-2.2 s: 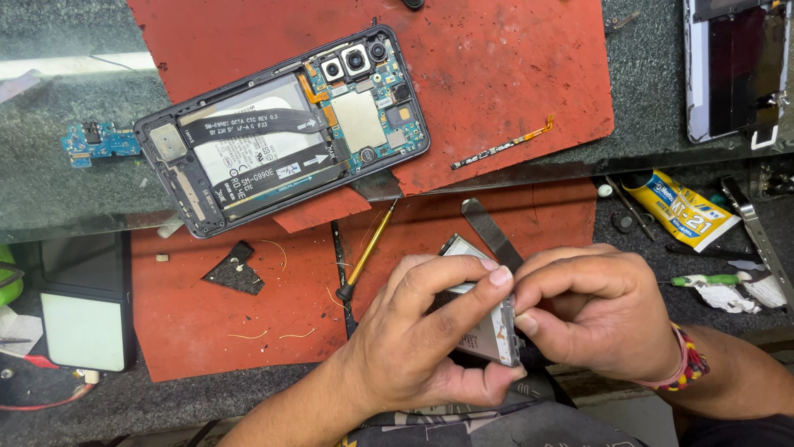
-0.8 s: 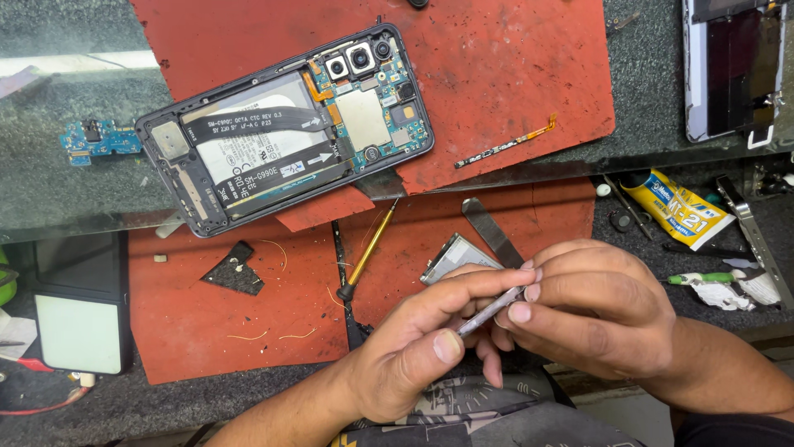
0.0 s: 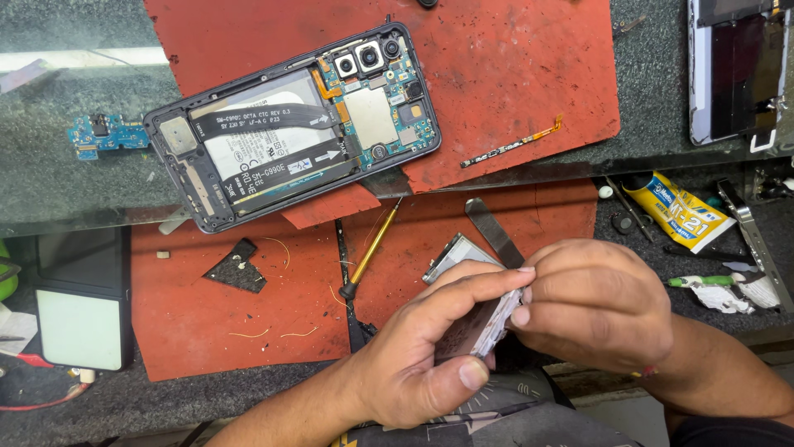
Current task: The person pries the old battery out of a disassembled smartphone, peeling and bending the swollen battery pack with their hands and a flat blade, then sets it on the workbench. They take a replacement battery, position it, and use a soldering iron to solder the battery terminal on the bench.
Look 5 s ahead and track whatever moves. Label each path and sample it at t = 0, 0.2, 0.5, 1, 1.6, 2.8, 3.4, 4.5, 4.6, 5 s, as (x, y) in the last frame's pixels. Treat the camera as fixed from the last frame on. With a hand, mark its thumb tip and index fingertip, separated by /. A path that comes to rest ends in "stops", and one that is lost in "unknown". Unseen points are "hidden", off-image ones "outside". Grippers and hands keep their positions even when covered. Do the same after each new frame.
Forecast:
silver-grey phone battery with worn edges: (479, 328) (480, 329) (478, 333) (483, 342) (485, 350) (489, 346) (497, 354) (499, 360) (501, 357) (497, 312)
left hand: (478, 374)/(520, 280) (478, 376)/(519, 277) (468, 375)/(520, 290) (455, 293)/(536, 345) (457, 303)/(530, 357) (504, 430)/(521, 289) (506, 443)/(520, 303) (515, 445)/(524, 307) (521, 432)/(524, 299) (520, 347)/(501, 269)
right hand: (509, 325)/(520, 311) (506, 324)/(523, 307) (516, 331)/(533, 316) (540, 314)/(523, 317) (539, 329)/(526, 330) (529, 345)/(547, 324) (534, 349)/(541, 335) (541, 355)/(549, 347) (535, 360)/(548, 338) (546, 303)/(533, 288)

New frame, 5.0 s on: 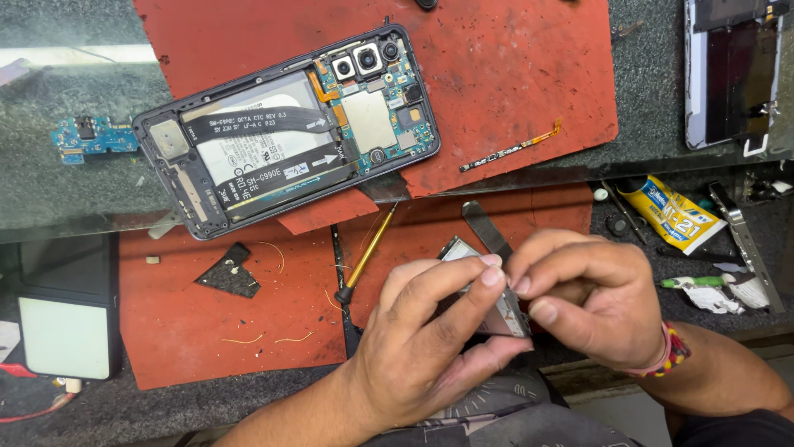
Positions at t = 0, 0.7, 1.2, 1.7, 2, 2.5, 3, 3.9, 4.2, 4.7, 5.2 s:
silver-grey phone battery with worn edges: (494, 315) (483, 311) (500, 297) (506, 300) (506, 299) (507, 300) (509, 300) (503, 296) stops
left hand: (516, 349)/(498, 273) (484, 323)/(495, 294) (496, 341)/(509, 288) (507, 360)/(517, 316) (507, 357)/(516, 315) (504, 354)/(516, 315) (505, 352)/(519, 317) (502, 348)/(513, 311) (500, 348)/(518, 305) (497, 349)/(514, 306) (500, 342)/(514, 298)
right hand: (542, 305)/(528, 290) (502, 315)/(521, 298) (505, 313)/(519, 298) (516, 321)/(523, 315) (518, 322)/(522, 313) (524, 327)/(523, 313) (526, 324)/(524, 315) (525, 321)/(520, 307) (528, 323)/(519, 307) (523, 320)/(517, 309) (510, 310)/(526, 305)

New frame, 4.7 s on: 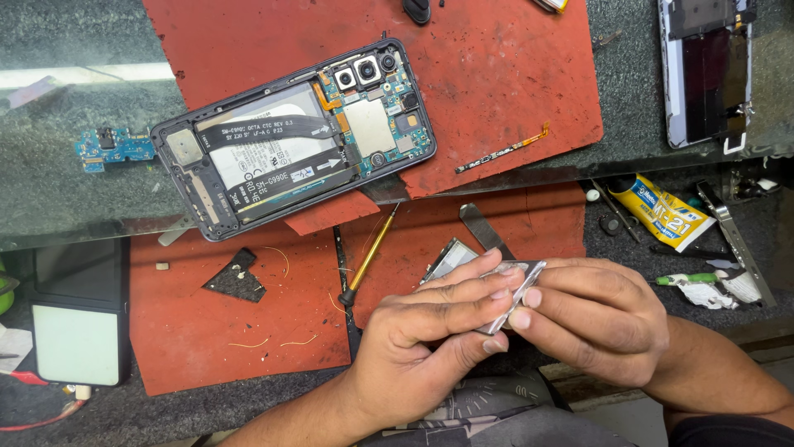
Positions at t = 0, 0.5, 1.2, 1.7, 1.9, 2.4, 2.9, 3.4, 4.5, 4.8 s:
right hand: (523, 320)/(517, 307) (510, 310)/(525, 303) (506, 304)/(511, 292) (507, 308)/(513, 299) (505, 312)/(514, 300) (514, 316)/(516, 305) (510, 313)/(516, 305) (511, 312)/(516, 308) (506, 315)/(521, 305) (506, 319)/(521, 310)

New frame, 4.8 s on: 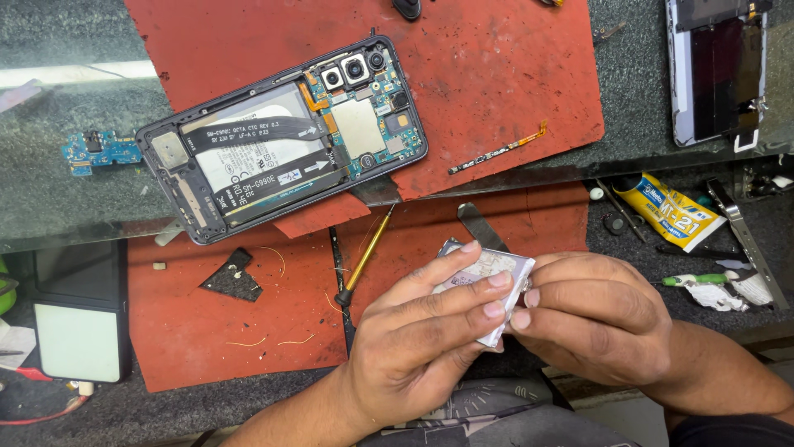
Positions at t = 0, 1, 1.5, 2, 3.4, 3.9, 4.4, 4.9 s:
silver-grey phone battery with worn edges: (486, 289) (492, 320) (487, 335) (487, 337) (484, 334) (485, 336) (481, 330) (480, 324)
left hand: (495, 341)/(502, 312) (493, 333)/(497, 296) (491, 331)/(491, 292) (491, 335)/(490, 295) (487, 333)/(489, 295) (484, 334)/(486, 294) (485, 333)/(484, 293) (486, 326)/(485, 287)
right hand: (506, 319)/(519, 312) (528, 298)/(513, 293) (527, 316)/(517, 316) (521, 318)/(516, 318) (523, 315)/(510, 313) (521, 319)/(512, 320) (520, 318)/(512, 318) (513, 312)/(513, 316)

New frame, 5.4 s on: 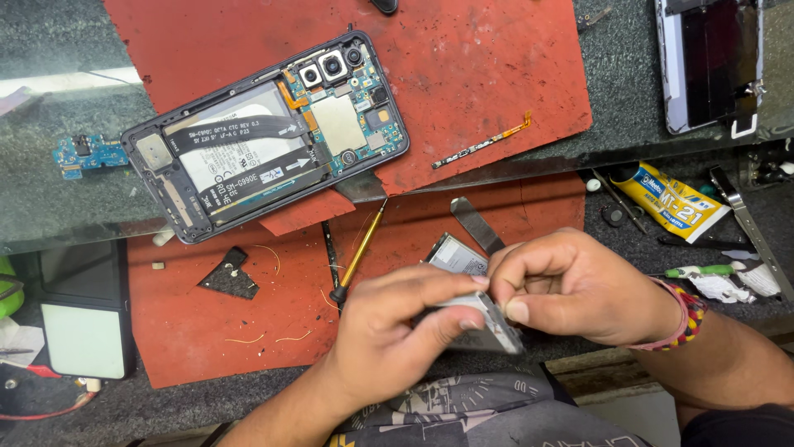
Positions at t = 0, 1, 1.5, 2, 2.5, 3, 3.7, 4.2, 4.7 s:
silver-grey phone battery with worn edges: (476, 324) (444, 350) (433, 348) (435, 356) (438, 357) (439, 360) (459, 359) (467, 363) (470, 368)
left hand: (470, 320)/(478, 287) (466, 292)/(489, 336) (466, 283)/(472, 356) (472, 293)/(468, 362) (478, 294)/(481, 360) (477, 297)/(474, 358) (471, 304)/(507, 325) (472, 310)/(492, 315) (474, 315)/(490, 316)
right hand: (511, 314)/(505, 316) (476, 331)/(487, 311) (476, 323)/(486, 302) (483, 344)/(488, 322) (484, 339)/(494, 320) (492, 346)/(492, 325) (488, 333)/(495, 323) (497, 335)/(500, 326) (501, 342)/(505, 332)

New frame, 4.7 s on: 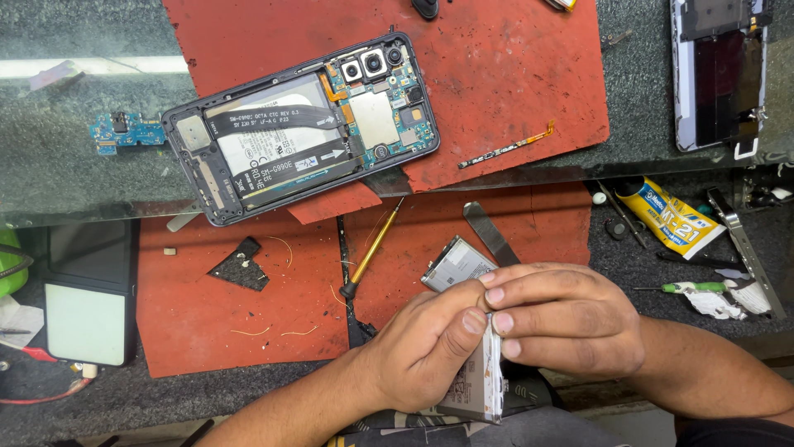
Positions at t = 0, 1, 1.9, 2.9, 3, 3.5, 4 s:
silver-grey phone battery with worn edges: (473, 371) (477, 377) (469, 365) (482, 306) (479, 308) (477, 308) (482, 319)
left hand: (480, 318)/(493, 322) (483, 325)/(496, 323) (473, 316)/(495, 305) (486, 314)/(490, 280) (486, 317)/(490, 286) (479, 300)/(483, 274) (501, 308)/(475, 271)
right hand: (504, 346)/(509, 336) (507, 352)/(510, 342) (500, 341)/(503, 331) (515, 313)/(520, 271) (527, 306)/(523, 268) (519, 278)/(524, 252) (451, 242)/(438, 188)

